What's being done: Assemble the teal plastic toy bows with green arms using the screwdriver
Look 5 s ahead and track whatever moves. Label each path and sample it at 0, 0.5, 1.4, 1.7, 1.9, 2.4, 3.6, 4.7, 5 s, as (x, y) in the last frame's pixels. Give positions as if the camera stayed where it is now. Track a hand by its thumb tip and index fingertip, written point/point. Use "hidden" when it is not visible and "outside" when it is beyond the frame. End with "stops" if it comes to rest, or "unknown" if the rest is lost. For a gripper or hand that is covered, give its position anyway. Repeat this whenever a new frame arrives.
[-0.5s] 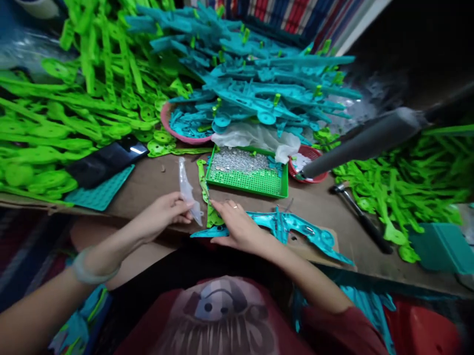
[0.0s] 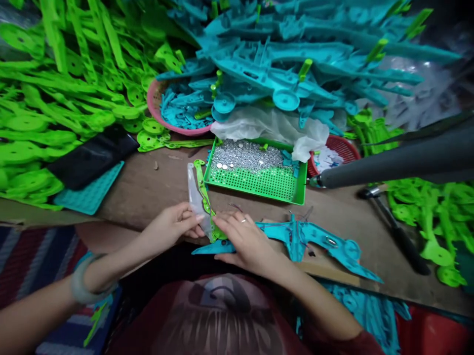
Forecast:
teal toy bow body: (295, 237) (295, 237) (295, 237) (295, 237) (295, 237) (295, 237) (302, 238) (284, 228) (293, 231)
translucent plastic blade: (197, 200) (197, 206) (197, 206) (197, 206) (197, 206) (197, 206) (196, 211) (187, 215) (190, 214)
green arm cover with disc: hidden hidden hidden (59, 183) (106, 263) (206, 197) (212, 204) (189, 213) (203, 215)
left hand: (211, 218)/(205, 219) (196, 163)/(183, 171) outside unknown
right hand: (216, 258)/(210, 218) (222, 255)/(211, 225) (221, 244)/(212, 220) (204, 252)/(172, 237) (188, 290)/(161, 271) (225, 245)/(209, 227) (235, 248)/(215, 237) (172, 211)/(199, 218) (236, 184)/(233, 152)

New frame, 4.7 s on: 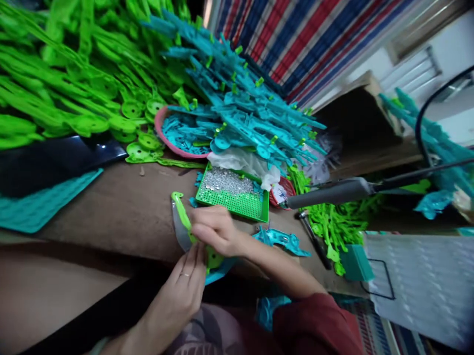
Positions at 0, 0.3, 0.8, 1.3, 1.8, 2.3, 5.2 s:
teal toy bow body: (263, 237) (265, 242) (272, 240) (269, 236) (268, 241) (266, 238) (247, 247)
translucent plastic blade: (180, 229) (184, 227) (191, 226) (188, 222) (194, 220) (194, 212) (190, 228)
green arm cover with disc: (187, 225) (192, 230) (196, 229) (196, 226) (202, 226) (202, 221) (202, 231)
gray electric screwdriver: (330, 193) (330, 193) (330, 193) (330, 193) (284, 174) (274, 174) (272, 192)
left hand: (200, 279)/(208, 254) (202, 274)/(209, 251) (206, 272)/(218, 249) (213, 271)/(215, 246) (207, 267)/(223, 254) (213, 259)/(226, 250) (226, 281)/(232, 256)
right hand: (193, 217)/(204, 228) (222, 203)/(223, 176) (207, 186)/(203, 163) unknown

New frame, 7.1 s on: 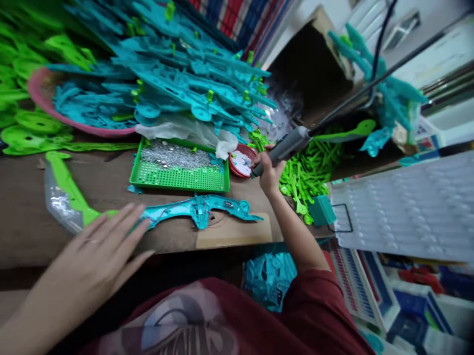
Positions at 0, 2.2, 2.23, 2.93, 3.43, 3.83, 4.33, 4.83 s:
teal toy bow body: (200, 210) (229, 216) (228, 217) (201, 218) stops
green arm cover with disc: (77, 199) hidden hidden (85, 205) stops
gray electric screwdriver: (283, 150) (278, 122) stops
green arm inner half: hidden hidden hidden (230, 213) (196, 262) (201, 260) (203, 264) (198, 260)
left hand: (159, 245)/(163, 214) (304, 169)/(304, 164) (309, 165)/(308, 161) (230, 242)/(228, 221) (217, 264)/(220, 253) (224, 270)/(226, 259) (217, 269)/(219, 267) (224, 263)/(216, 258)
right hand: (260, 150)/(264, 145) (258, 249)/(252, 241) (258, 249)/(252, 241) (243, 193)/(239, 189) (226, 246)/(216, 252) (221, 254)/(218, 258) (223, 251)/(221, 257) (218, 248)/(216, 249)

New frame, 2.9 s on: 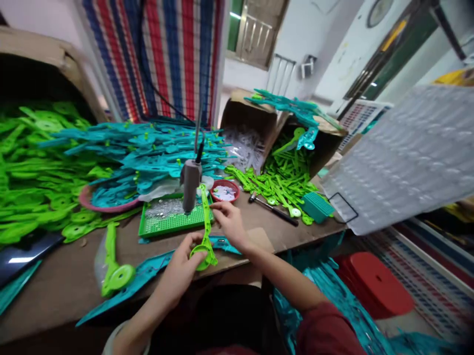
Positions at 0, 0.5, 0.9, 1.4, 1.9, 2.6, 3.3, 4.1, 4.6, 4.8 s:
green arm inner half: (207, 229) (185, 270) (189, 269) (194, 273) (190, 273) (188, 279) (195, 239) (208, 244) (209, 246) (212, 248)
left hand: (208, 249)/(210, 237) (196, 264)/(206, 263) (203, 267)/(210, 265) (204, 274)/(208, 274) (209, 268)/(207, 270) (212, 262)/(208, 271) (202, 233)/(205, 243) (215, 246)/(211, 262) (214, 246)/(215, 267) (216, 248)/(219, 262)
right hand: (212, 212)/(209, 210) (206, 253)/(199, 258) (204, 261)/(204, 265) (207, 259)/(208, 266) (204, 259)/(201, 259) (204, 258)/(200, 259) (215, 238)/(217, 243) (220, 234)/(221, 236) (223, 230)/(222, 233) (223, 230)/(222, 231)

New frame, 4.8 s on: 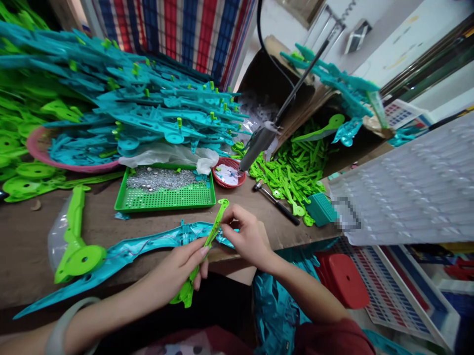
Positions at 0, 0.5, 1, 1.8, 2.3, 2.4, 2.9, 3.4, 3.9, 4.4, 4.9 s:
green arm cover with disc: (74, 237) (74, 237) (74, 237) (74, 237) (74, 237) (74, 237) (74, 237) (74, 237) (74, 237) (94, 257) hidden
green arm inner half: (207, 245) (205, 247) (204, 245) (206, 239) (209, 239) (211, 239) (210, 238) (216, 239) (277, 190) (246, 225) (245, 226)
left hand: (213, 247)/(213, 263) (212, 246)/(215, 251) (212, 243)/(210, 251) (211, 240)/(205, 259) (212, 243)/(206, 262) (213, 244)/(206, 264) (216, 242)/(207, 264) (217, 241)/(214, 259) (262, 230)/(249, 200) (233, 240)/(229, 242) (232, 240)/(230, 241)
right hand: (225, 225)/(223, 227) (222, 228)/(220, 232) (220, 230)/(222, 234) (213, 234)/(208, 234) (215, 234)/(212, 235) (216, 233)/(213, 235) (215, 233)/(209, 233) (216, 233)/(214, 231) (325, 209)/(319, 193) (260, 208)/(263, 210) (257, 205)/(261, 208)

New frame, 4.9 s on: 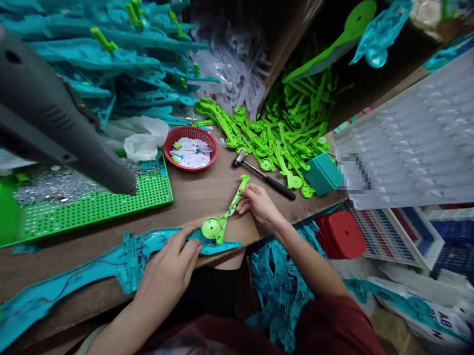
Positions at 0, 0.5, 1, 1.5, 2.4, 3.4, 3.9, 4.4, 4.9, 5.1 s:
translucent plastic blade: hidden hidden hidden hidden hidden hidden hidden (258, 73) (260, 205) (244, 197)
left hand: (200, 247)/(200, 247) (202, 249)/(202, 251) (202, 243)/(198, 249) (206, 253)/(209, 256) (195, 240)/(197, 244) (190, 251)/(196, 241) (190, 251)/(198, 239) (181, 261)/(193, 241) stops
right hand: (237, 190)/(243, 192) (235, 191)/(238, 192) (223, 225)/(223, 225) (224, 223)/(224, 224) (216, 226)/(215, 227) (204, 242)/(206, 242) unknown

